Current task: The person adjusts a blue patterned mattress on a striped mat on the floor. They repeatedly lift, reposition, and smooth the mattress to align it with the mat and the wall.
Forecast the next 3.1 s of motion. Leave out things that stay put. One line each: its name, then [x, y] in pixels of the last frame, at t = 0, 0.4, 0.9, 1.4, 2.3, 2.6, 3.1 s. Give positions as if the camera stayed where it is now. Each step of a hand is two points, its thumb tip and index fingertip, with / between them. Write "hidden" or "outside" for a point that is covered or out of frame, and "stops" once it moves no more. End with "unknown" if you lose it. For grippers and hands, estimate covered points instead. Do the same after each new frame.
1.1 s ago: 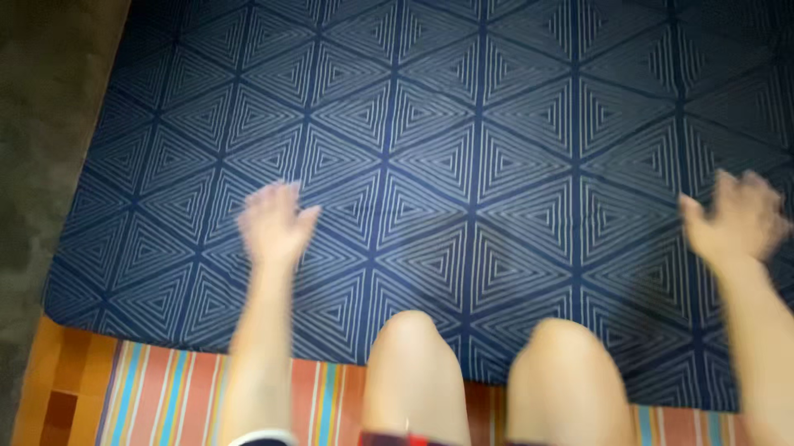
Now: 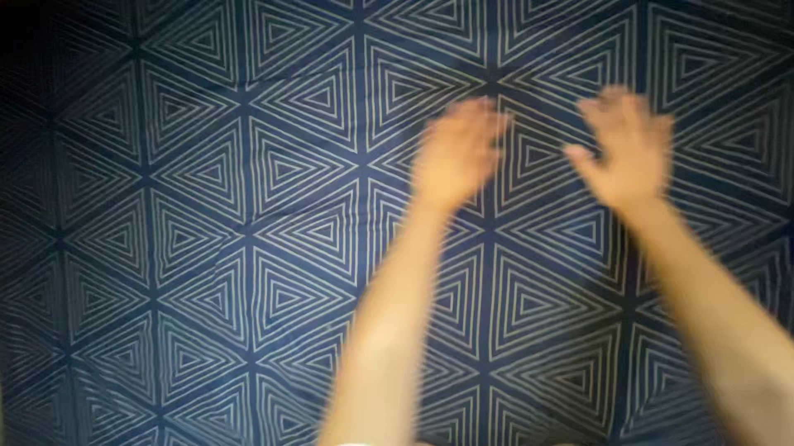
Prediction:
blue patterned mattress: [434, 211] [405, 247] [426, 255] [436, 245] [415, 264] [406, 272] [392, 212]
left hand: [471, 162]/[477, 124] [228, 191]/[188, 176] [349, 109]/[334, 81] [266, 192]/[222, 180] [362, 242]/[329, 224] [378, 310]/[358, 282] [464, 356]/[387, 285]

